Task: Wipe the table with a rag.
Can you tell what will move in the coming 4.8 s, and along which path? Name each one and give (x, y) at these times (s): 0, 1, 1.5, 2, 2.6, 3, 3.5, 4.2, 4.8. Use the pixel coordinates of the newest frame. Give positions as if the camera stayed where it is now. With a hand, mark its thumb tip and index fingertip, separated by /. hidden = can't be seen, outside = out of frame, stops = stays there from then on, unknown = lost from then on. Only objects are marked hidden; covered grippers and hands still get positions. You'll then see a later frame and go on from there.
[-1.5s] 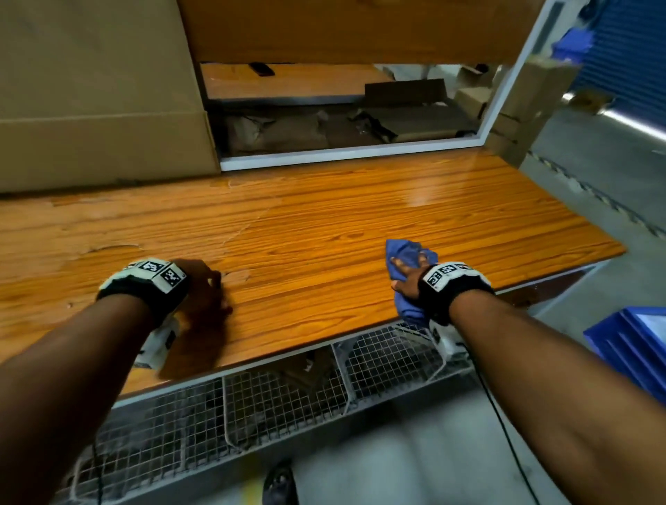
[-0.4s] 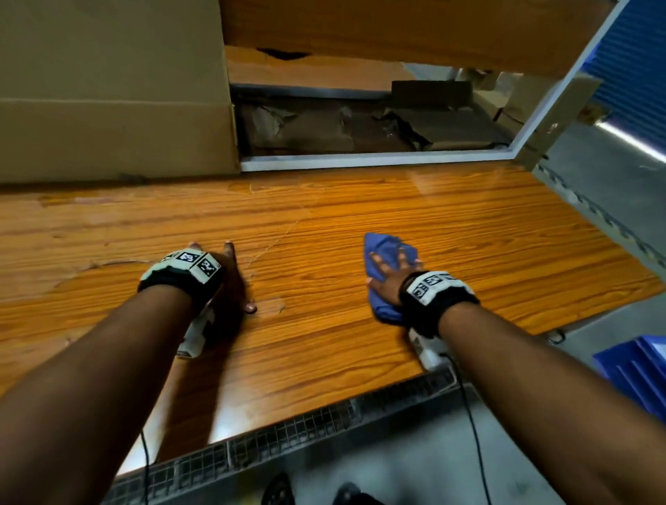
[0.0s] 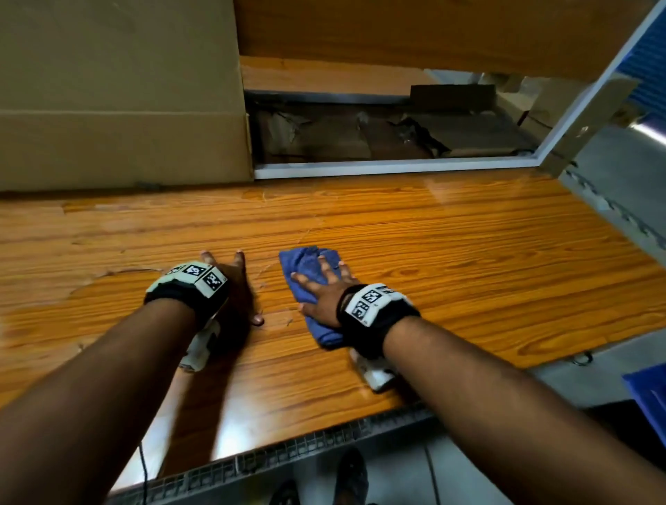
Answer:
blue rag: (314, 292) (345, 246) (385, 230) (386, 227) (372, 209) (332, 201) (370, 194) (321, 199) (327, 198)
left hand: (264, 316)/(237, 246) (261, 264)/(244, 216) (260, 269)/(244, 220) (259, 270)/(242, 224) (259, 258)/(236, 203) stops
right hand: (298, 306)/(297, 271) (322, 256)/(325, 231) (362, 228)/(370, 217) (367, 230)/(374, 212) (352, 213)/(360, 195) (315, 207)/(316, 189) (351, 197)/(355, 181) (306, 206)/(306, 187) (313, 203)/(312, 185)

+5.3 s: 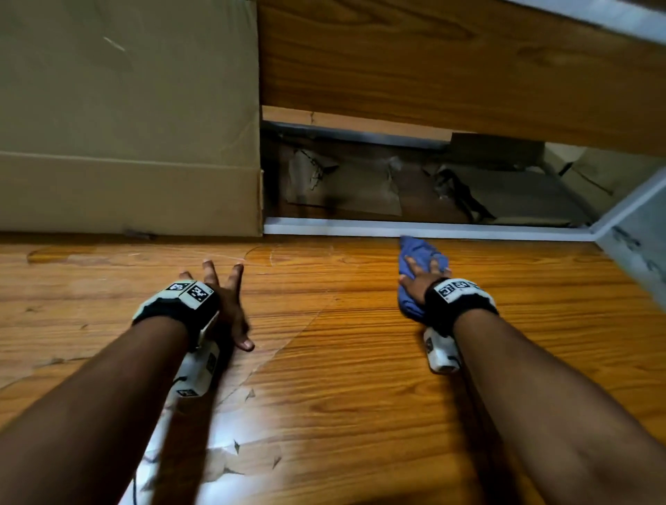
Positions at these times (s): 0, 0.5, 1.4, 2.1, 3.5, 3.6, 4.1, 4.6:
blue rag: (420, 275) (457, 292) (384, 266) (423, 275) (481, 312) (518, 311) (473, 343) (441, 368)
left hand: (254, 342)/(236, 259) (326, 321)/(309, 271) (374, 347)/(349, 277) (378, 341)/(360, 279) (378, 346)/(356, 285) (377, 346)/(355, 287) (380, 341)/(360, 291) (380, 443)/(364, 356)
right hand: (393, 274)/(403, 253) (434, 294)/(441, 275) (376, 279)/(366, 254) (412, 286)/(403, 260) (464, 321)/(462, 291) (495, 314)/(498, 288) (458, 354)/(452, 319) (429, 383)/(421, 343)

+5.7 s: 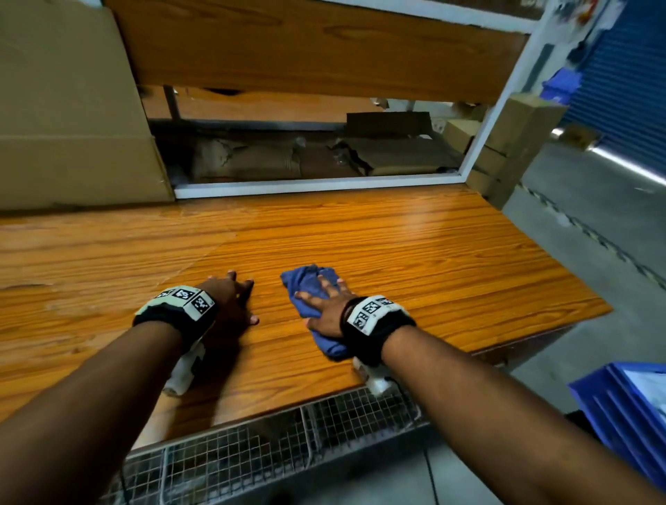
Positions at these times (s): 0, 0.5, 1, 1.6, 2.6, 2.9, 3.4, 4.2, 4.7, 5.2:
blue rag: (317, 307) (304, 319) (345, 328) (335, 361) (396, 357) (461, 328) (491, 318) (425, 310) (389, 300) (382, 291)
left hand: (258, 317)/(249, 279) (260, 370)/(249, 310) (262, 366)/(249, 307) (262, 365)/(251, 308) (357, 354)/(326, 305) (345, 346)/(320, 322) (339, 326)/(329, 331) (348, 302)/(341, 285) (351, 320)/(325, 260) (351, 321)/(324, 262)
right hand: (305, 321)/(300, 290) (291, 334)/(285, 304) (328, 344)/(326, 311) (316, 371)/(320, 334) (381, 366)/(381, 333) (437, 332)/(442, 305) (469, 320)/(473, 296) (413, 321)/(407, 294) (377, 312)/(372, 284) (368, 301)/(363, 275)

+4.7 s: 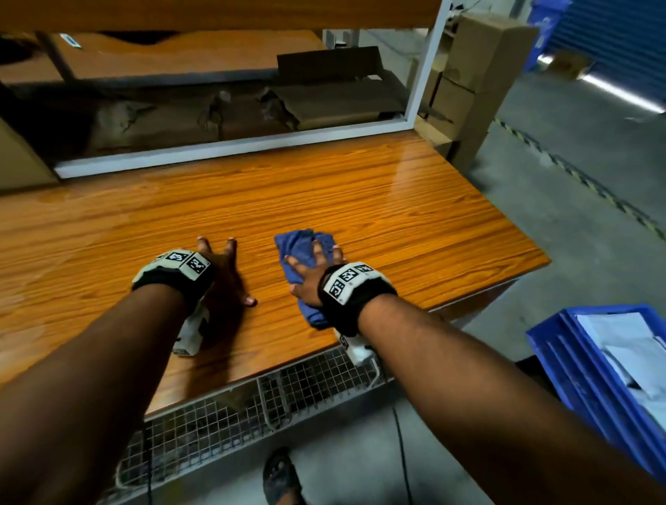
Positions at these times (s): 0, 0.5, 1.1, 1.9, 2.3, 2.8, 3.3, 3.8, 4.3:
blue rag: (307, 274) (300, 265) (269, 261) (315, 234) (289, 228) (319, 206) (323, 191) (336, 185) (300, 193)
left hand: (257, 301)/(232, 236) (256, 304)/(231, 238) (255, 304)/(229, 239) (233, 273)/(222, 252) (232, 253)/(229, 233) (237, 260)/(219, 203) (235, 261)/(219, 204) (234, 262)/(219, 206) (226, 224)/(211, 182)
right hand: (290, 289)/(289, 258) (282, 277)/(280, 249) (251, 276)/(250, 248) (291, 243)/(300, 224) (267, 241)/(270, 216) (297, 214)/(300, 194) (304, 198)/(307, 181) (316, 194)/(320, 175) (284, 202)/(284, 184)

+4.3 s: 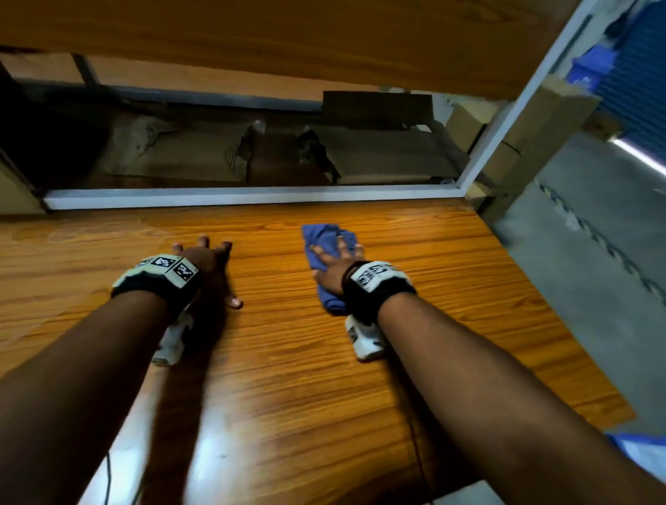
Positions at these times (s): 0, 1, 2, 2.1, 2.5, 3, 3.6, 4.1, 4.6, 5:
blue rag: (331, 264) (291, 255) (321, 223) (317, 223) (320, 250) (372, 286) (419, 237) (376, 226) (367, 240) (394, 251)
left hand: (238, 302)/(229, 240) (246, 275)/(231, 222) (246, 276)/(230, 222) (246, 275)/(231, 222) (242, 274)/(225, 221) (253, 261)/(253, 245) (345, 282)/(316, 231) (335, 273)/(318, 230) (331, 274)/(320, 230) (336, 254)/(319, 240)
right hand: (311, 275)/(312, 249) (279, 264)/(274, 238) (309, 230)/(307, 208) (303, 230)/(303, 209) (306, 259)/(303, 235) (355, 292)/(357, 265) (400, 243)/(402, 222) (367, 235)/(359, 214) (359, 250)/(349, 228) (383, 258)/(379, 235)

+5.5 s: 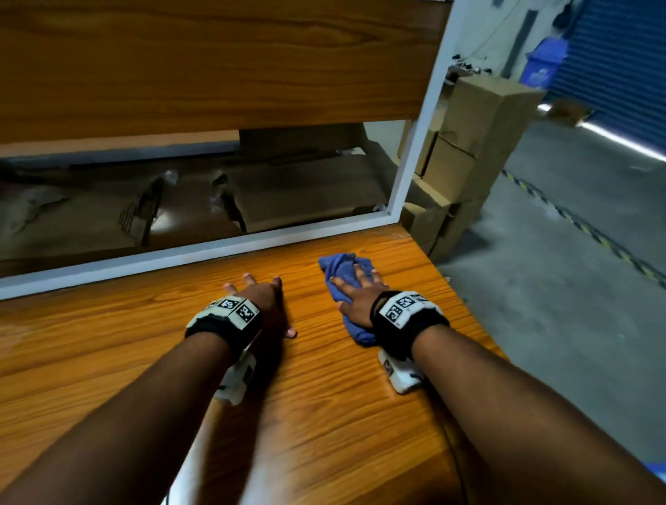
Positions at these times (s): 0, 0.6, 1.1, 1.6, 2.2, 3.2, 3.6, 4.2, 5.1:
blue rag: (352, 295) (401, 247) (388, 249) (359, 260) (393, 276) (382, 299) (398, 251) (431, 286) (354, 339)
left hand: (295, 333)/(273, 274) (294, 334)/(279, 276) (292, 332)/(278, 276) (291, 331)/(274, 275) (294, 330)/(276, 275) (292, 380)/(271, 307) (288, 379)/(271, 308) (287, 381)/(273, 310) (280, 434)/(267, 351)
right hand: (337, 302)/(335, 276) (383, 254)/(382, 232) (372, 257)/(371, 237) (345, 271)/(340, 248) (375, 287)/(374, 262) (370, 310)/(367, 283) (377, 263)/(382, 239) (411, 295)/(414, 267) (337, 351)/(332, 318)

